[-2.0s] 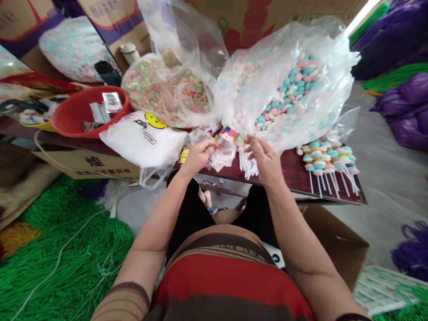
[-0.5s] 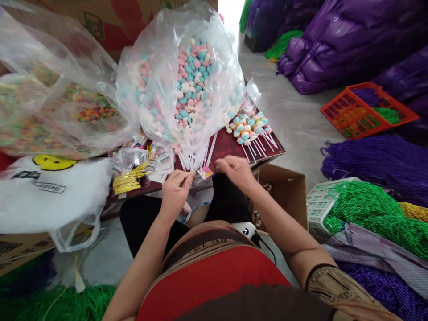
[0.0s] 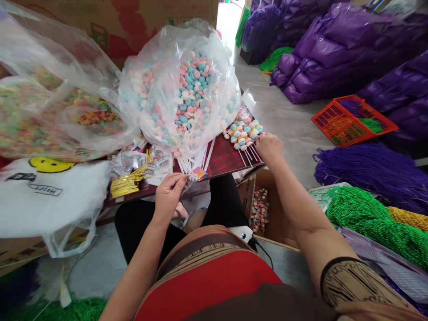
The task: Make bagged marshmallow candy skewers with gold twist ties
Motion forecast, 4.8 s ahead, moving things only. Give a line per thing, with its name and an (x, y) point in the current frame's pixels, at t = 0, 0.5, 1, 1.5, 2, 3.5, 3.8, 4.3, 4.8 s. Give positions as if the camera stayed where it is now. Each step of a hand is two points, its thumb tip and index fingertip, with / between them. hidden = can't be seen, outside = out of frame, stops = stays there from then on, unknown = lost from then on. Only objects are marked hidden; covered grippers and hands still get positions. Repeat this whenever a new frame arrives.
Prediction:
clear printed candy wrapper: (194, 177) (182, 173) (180, 181) (185, 181) (185, 181) (191, 175) (188, 175) (182, 180) (177, 179)
pastel marshmallow skewer with pink base: hidden (256, 139) (213, 173) (214, 173) (217, 174) (210, 175) (204, 177) (194, 179) (196, 176)
left hand: (186, 177)/(188, 178) (174, 173)/(178, 174) (172, 179)/(178, 178) (177, 178)/(181, 177) (177, 178)/(181, 178) (194, 174)/(194, 166) (190, 172)/(191, 166) (176, 163)/(186, 166) (161, 164)/(180, 163)
right hand: (257, 139)/(255, 141) (255, 148)/(253, 148) (231, 175)/(231, 175) (234, 172)/(231, 173) (235, 170)/(235, 171) (225, 177)/(224, 179) (218, 184)/(217, 188) (207, 189)/(205, 191) (206, 186)/(207, 187)

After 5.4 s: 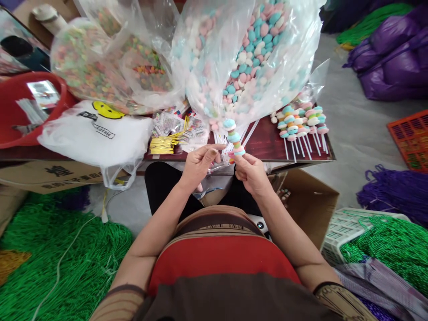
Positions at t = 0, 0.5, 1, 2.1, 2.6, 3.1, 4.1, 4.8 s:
clear printed candy wrapper: (223, 156) (227, 159) (216, 152) (220, 157) (233, 166) (238, 163) (209, 130) (223, 119)
pastel marshmallow skewer with pink base: (235, 139) (240, 136) hidden (246, 160) (246, 168) (240, 164) (209, 130) (224, 123)
left hand: (216, 148)/(224, 150) (224, 156)/(221, 159) (206, 151)/(212, 153) (214, 153)/(218, 155) (229, 161)/(231, 164) (236, 168)/(235, 162) (211, 114)/(215, 116) (229, 143)/(226, 149)

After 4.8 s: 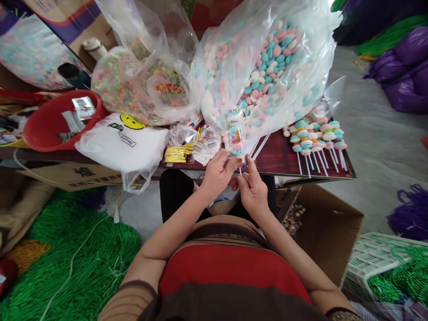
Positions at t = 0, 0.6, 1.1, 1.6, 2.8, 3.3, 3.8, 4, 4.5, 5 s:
clear printed candy wrapper: (235, 134) (233, 141) (229, 140) (259, 165) (162, 136) (166, 140) stops
pastel marshmallow skewer with pink base: (236, 137) (234, 143) (229, 142) (258, 167) (163, 138) (167, 143) stops
left hand: (241, 157)/(237, 162) (231, 153)/(232, 158) (241, 159)/(245, 158) (259, 189)/(249, 197) (171, 145)/(174, 156) (175, 148)/(176, 156) (174, 148)/(177, 157) (174, 148)/(177, 156) (173, 148)/(176, 156) (174, 147)/(179, 153)
right hand: (237, 176)/(242, 154) (235, 174)/(228, 178) (230, 177)/(226, 182) (255, 173)/(243, 163) (199, 134)/(203, 138) unknown

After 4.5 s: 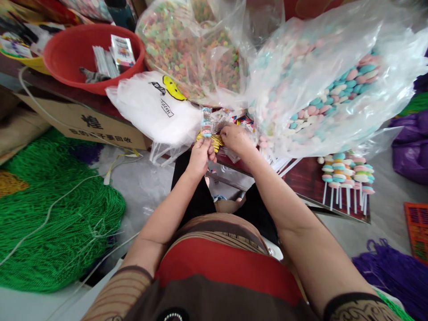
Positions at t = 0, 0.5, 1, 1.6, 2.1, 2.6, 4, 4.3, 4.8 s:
clear printed candy wrapper: (207, 123) (206, 124) (209, 124) (232, 122) (251, 128) (275, 150) (256, 140) (266, 168) (283, 199)
pastel marshmallow skewer with pink base: (207, 126) (206, 127) (209, 127) (232, 125) (250, 130) (273, 152) (256, 143) (266, 168) (283, 199)
gold twist tie: hidden hidden (224, 137) (233, 141) (243, 147) (257, 166) (262, 164) (266, 160) (282, 207)
left hand: (212, 132)/(211, 141) (212, 131)/(213, 139) (213, 133)/(213, 137) (234, 142)/(229, 150) (242, 143)/(240, 154) (255, 162)/(249, 176) (229, 133)/(257, 158) (264, 159)/(258, 191) (279, 210)/(273, 208)
right hand: (224, 133)/(221, 135) (223, 136)/(218, 138) (230, 129)/(226, 132) (237, 141)/(234, 143) (246, 147)/(245, 151) (258, 167)/(247, 159) (268, 160)/(263, 165) (269, 160)/(265, 165) (293, 205)/(288, 211)

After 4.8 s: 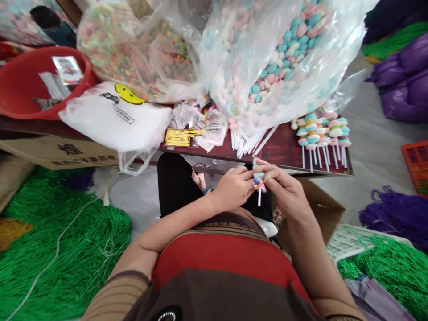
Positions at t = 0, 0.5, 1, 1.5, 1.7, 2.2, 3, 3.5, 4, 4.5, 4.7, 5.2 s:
clear printed candy wrapper: (258, 175) (307, 199) hidden hidden hidden hidden hidden hidden hidden hidden hidden hidden
pastel marshmallow skewer with pink base: (258, 175) (307, 199) hidden hidden hidden hidden hidden hidden hidden hidden hidden hidden
gold twist tie: (259, 182) (317, 196) hidden hidden hidden hidden hidden hidden hidden hidden hidden hidden
clear printed candy wrapper: hidden hidden hidden (215, 127) (215, 127) (216, 122) (244, 140) (256, 154) (252, 164) (252, 158) (252, 159) (255, 150)
left hand: (258, 186)/(255, 185) (252, 178)/(256, 176) (253, 172)/(257, 172) (200, 128)/(205, 128) (216, 121)/(212, 121) (208, 110)/(210, 116) (239, 144)/(232, 130) (252, 155)/(243, 157) (251, 166)/(238, 167) (244, 161)/(235, 166) (244, 163)/(238, 159) (237, 149)/(234, 150)
right hand: (263, 178)/(262, 184) (315, 193)/(310, 193) (318, 167)/(312, 163) (290, 152)/(285, 152) (268, 158)/(263, 158) (262, 167)/(257, 167) (257, 139)/(256, 145) (260, 149)/(264, 161) (256, 151)/(258, 164) (249, 155)/(248, 157) (257, 149)/(257, 166) (286, 144)/(278, 150)

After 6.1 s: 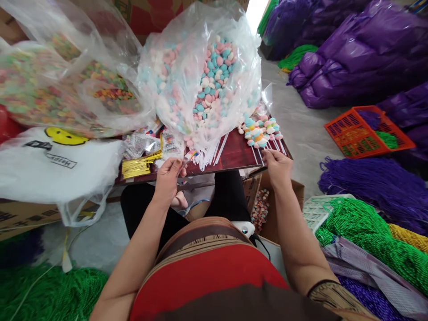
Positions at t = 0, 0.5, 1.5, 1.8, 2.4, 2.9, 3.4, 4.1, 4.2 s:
clear printed candy wrapper: (187, 158) (191, 164) (198, 173) (200, 173) (203, 182) (204, 177) (199, 153) (182, 160) (183, 163)
pastel marshmallow skewer with blue ends: (257, 135) (232, 160) (227, 169) (227, 171) (215, 178) (206, 177) (200, 154) (184, 163) (186, 165)
left hand: (182, 158)/(182, 164) (180, 163)/(185, 169) (190, 170)/(191, 173) (192, 172)/(192, 174) (202, 177)/(201, 176) (208, 184)/(205, 184) (212, 182)/(215, 177) (167, 141)/(180, 142) (174, 144)/(183, 146)
right hand: (264, 150)/(261, 151) (246, 169)/(244, 170) (244, 170)/(246, 172) (244, 170)/(244, 175) (233, 175)/(235, 177) (225, 174)/(226, 178) (218, 169)/(213, 165) (203, 181)/(196, 173) (202, 182)/(195, 172)

